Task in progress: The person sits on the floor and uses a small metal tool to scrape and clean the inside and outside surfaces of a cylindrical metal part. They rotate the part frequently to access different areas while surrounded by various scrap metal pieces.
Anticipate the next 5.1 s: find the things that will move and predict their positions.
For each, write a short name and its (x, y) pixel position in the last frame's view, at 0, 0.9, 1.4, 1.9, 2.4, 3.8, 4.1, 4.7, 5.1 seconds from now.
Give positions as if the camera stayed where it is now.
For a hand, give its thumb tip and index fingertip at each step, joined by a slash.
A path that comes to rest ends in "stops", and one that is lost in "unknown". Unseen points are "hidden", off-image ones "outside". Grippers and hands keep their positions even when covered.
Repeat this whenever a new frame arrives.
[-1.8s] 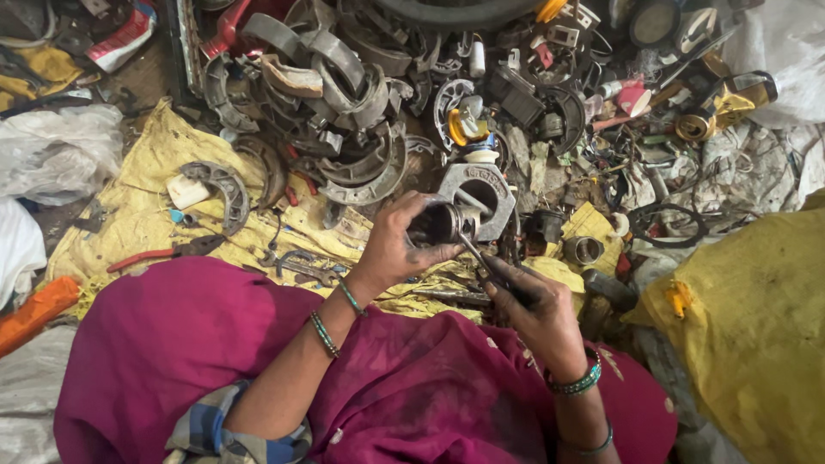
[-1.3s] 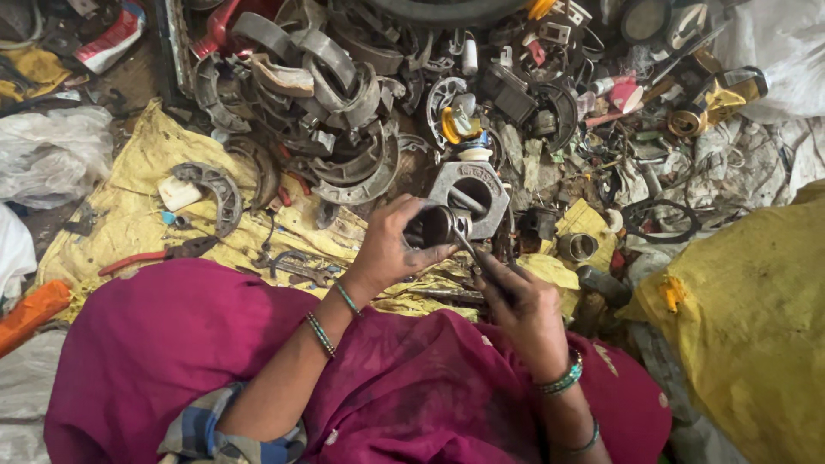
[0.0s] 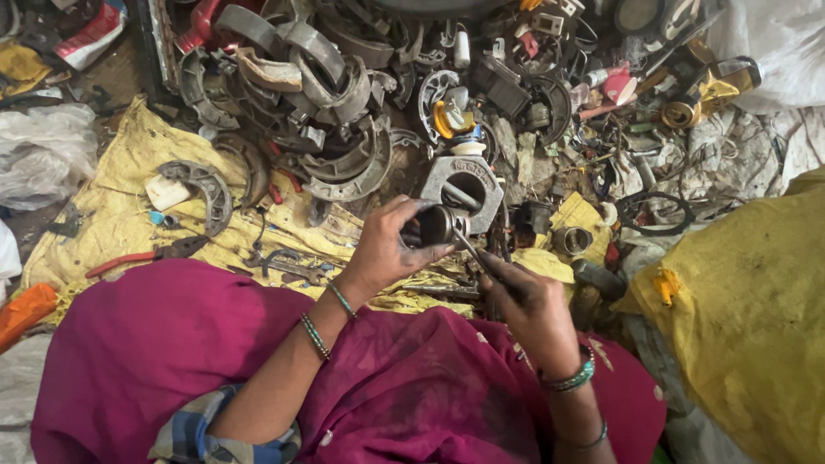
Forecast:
small metal piston: (438, 224) (475, 260) (478, 244) (470, 248) (479, 267) (478, 301) (477, 299) (461, 271) (476, 240)
dark-handled screwdriver: (490, 268) (522, 249) (508, 257) (498, 249) (501, 253) (477, 263) (479, 263) (491, 260) (503, 239)
left hand: (453, 252)/(432, 209) (476, 287)/(460, 225) (479, 278)/(460, 224) (468, 276)/(459, 234) (445, 246)/(448, 224) (449, 310)/(457, 271) (450, 298)/(460, 260) (467, 302)/(466, 257) (480, 280)/(472, 211)
right hand: (488, 285)/(488, 257) (510, 249)/(516, 223) (507, 251)/(496, 249) (486, 262)/(488, 236) (492, 277)/(494, 245) (500, 280)/(483, 262) (499, 280)/(480, 259) (481, 279)/(478, 250) (506, 244)/(497, 230)

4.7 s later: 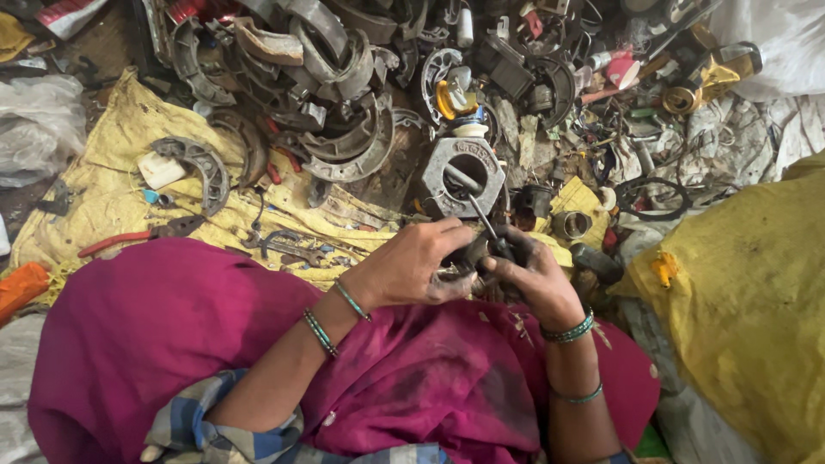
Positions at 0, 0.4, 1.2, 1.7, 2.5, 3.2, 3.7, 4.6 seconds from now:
small metal piston: (469, 254) (486, 223) (465, 209) (467, 213) (475, 223) (461, 213) stops
dark-handled screwdriver: (498, 244) (512, 223) (506, 259) (529, 240) (520, 249) (509, 252) stops
left hand: (477, 283)/(475, 239) (490, 262)/(483, 193) (470, 236)/(458, 183) (473, 242)/(464, 194) (479, 251)/(467, 198) (470, 237)/(456, 186) (468, 234)/(454, 182) (464, 234)/(453, 187)
right hand: (489, 262)/(485, 234) (514, 228)/(505, 213) (502, 274)/(504, 244) (523, 251)/(526, 225) (514, 260)/(516, 229) (506, 266)/(502, 232) (503, 267)/(501, 238) (496, 262)/(495, 231)

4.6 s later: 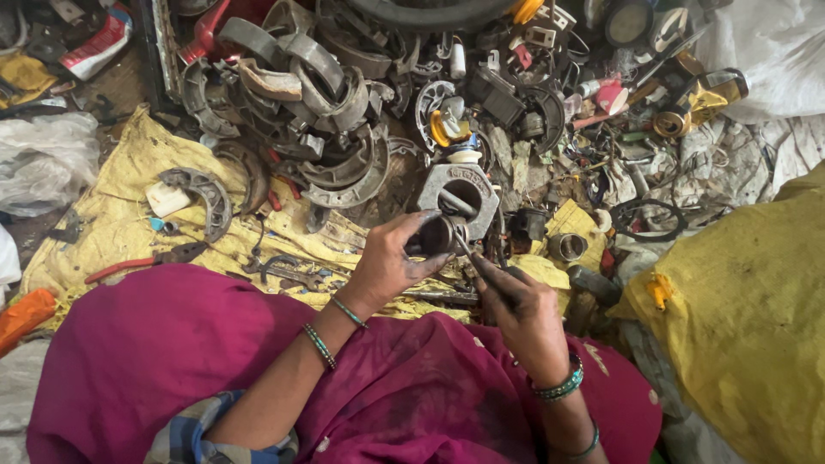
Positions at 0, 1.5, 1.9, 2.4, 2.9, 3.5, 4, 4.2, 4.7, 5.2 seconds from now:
small metal piston: (441, 235) (490, 303) (489, 353) (511, 371) (514, 439) outside outside (600, 435) (497, 452) (462, 393)
dark-handled screwdriver: (487, 275) (520, 294) (524, 337) (547, 345) (541, 391) (527, 425) (515, 424) (596, 386) (554, 454) (511, 412)
left hand: (448, 258)/(436, 212) (485, 349)/(474, 282) (479, 415)/(473, 356) (467, 416)/(487, 395) (462, 451)/(500, 437) outside outside outside outside/(484, 423) (450, 417)/(457, 360)
right hand: (481, 285)/(479, 254) (504, 321)/(503, 279) (501, 366)/(510, 317) (518, 370)/(527, 334) (554, 431)/(536, 376) (541, 462)/(516, 396) outside/(509, 405) (656, 442)/(603, 383) outside/(546, 412) (508, 419)/(511, 375)

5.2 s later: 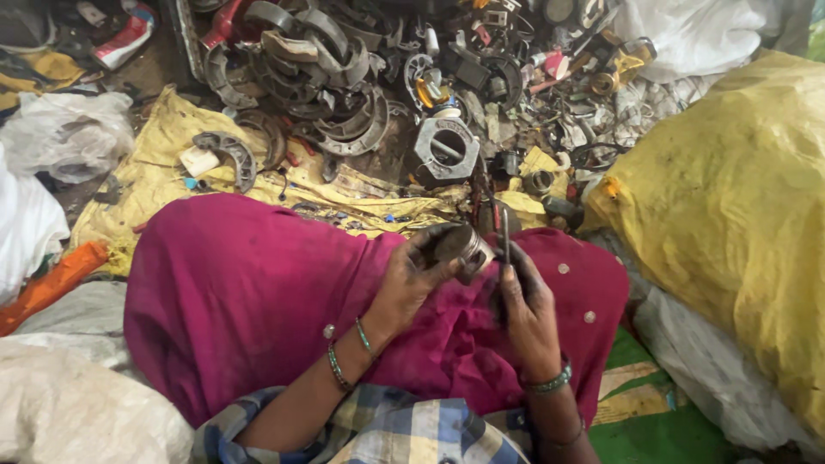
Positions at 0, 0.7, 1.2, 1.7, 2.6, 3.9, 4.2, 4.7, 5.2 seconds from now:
small metal piston: (465, 251) (445, 249) (449, 252) (451, 256) (452, 261) (462, 262) (462, 261) (466, 268) (462, 263)
dark-handled screwdriver: (504, 267) (492, 289) (494, 289) (509, 294) (506, 296) (510, 322) (513, 322) (515, 307) (512, 320)
left hand: (459, 267)/(458, 232) (441, 258)/(443, 230) (449, 263)/(446, 229) (452, 270)/(447, 232) (458, 276)/(451, 237) (462, 291)/(449, 235) (464, 291)/(448, 237) (470, 296)/(452, 244) (466, 290)/(449, 239)
right hand: (502, 269)/(500, 241) (488, 302)/(484, 271) (493, 309)/(487, 276) (507, 305)/(502, 271) (506, 312)/(502, 276) (511, 339)/(504, 298) (515, 340)/(506, 301) (517, 327)/(512, 292) (514, 336)/(508, 301)

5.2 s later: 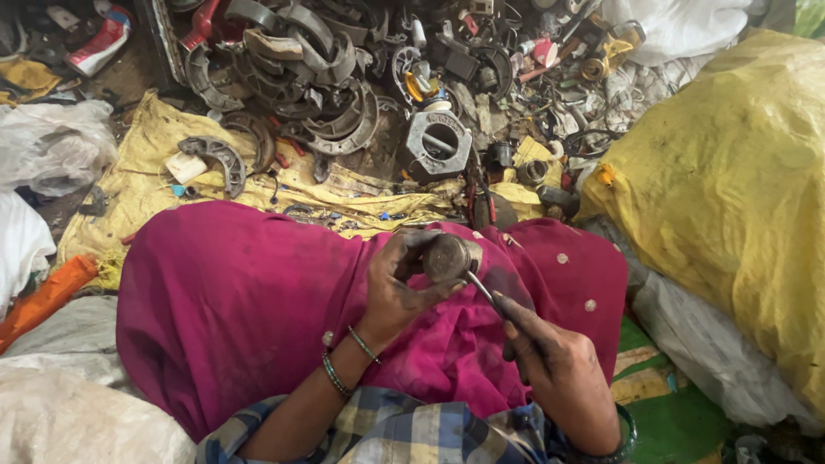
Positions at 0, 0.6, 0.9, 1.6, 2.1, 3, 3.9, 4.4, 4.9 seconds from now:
small metal piston: (452, 258) (450, 255) (457, 267) (453, 257) (452, 257) (464, 267) (487, 273) (493, 279) (495, 288)
dark-handled screwdriver: (505, 313) (501, 305) (504, 298) (502, 314) (518, 299) (511, 275) (503, 263) (505, 266) (520, 283)
left hand: (457, 285)/(438, 234) (455, 280)/(434, 232) (466, 292)/(446, 236) (455, 283)/(436, 230) (458, 273)/(439, 225) (459, 290)/(444, 238) (478, 300)/(469, 253) (483, 308)/(478, 259) (480, 324)/(481, 263)
right hand: (508, 329)/(501, 294) (503, 322)/(497, 288) (508, 311)/(502, 275) (500, 324)/(497, 297) (518, 317)/(512, 282) (492, 304)/(503, 254) (492, 295)/(492, 259) (493, 300)/(497, 261) (494, 319)/(507, 264)

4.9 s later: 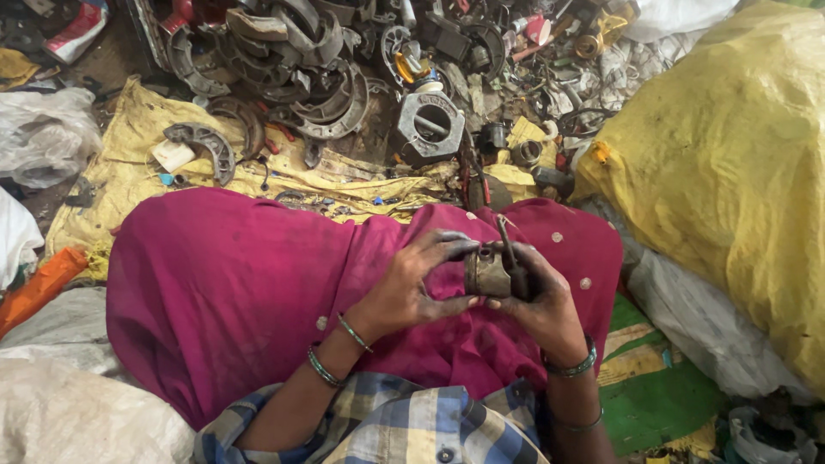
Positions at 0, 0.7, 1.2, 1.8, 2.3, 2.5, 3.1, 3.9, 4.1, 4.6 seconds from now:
small metal piston: (489, 272) (493, 275) (483, 263) (446, 232) (432, 224) (432, 225) (432, 229) stops
dark-handled screwdriver: (514, 267) (512, 258) (496, 264) (497, 258) (465, 285) (469, 278) (471, 281) (487, 280) (478, 284) (477, 283)
left hand: (473, 308)/(474, 247) (477, 308)/(475, 248) (476, 294)/(467, 241) (441, 250)/(434, 212) (433, 247)/(420, 201) (438, 251)/(424, 204) (437, 256)/(424, 206) (443, 259)/(427, 210) stops
right hand: (488, 303)/(501, 249) (492, 301)/(499, 250) (503, 269)/(489, 252) (492, 267)/(502, 233) (458, 301)/(458, 260) (461, 290)/(464, 252) (466, 301)/(466, 263) (483, 296)/(482, 261) (475, 305)/(472, 271) (475, 303)/(472, 271)

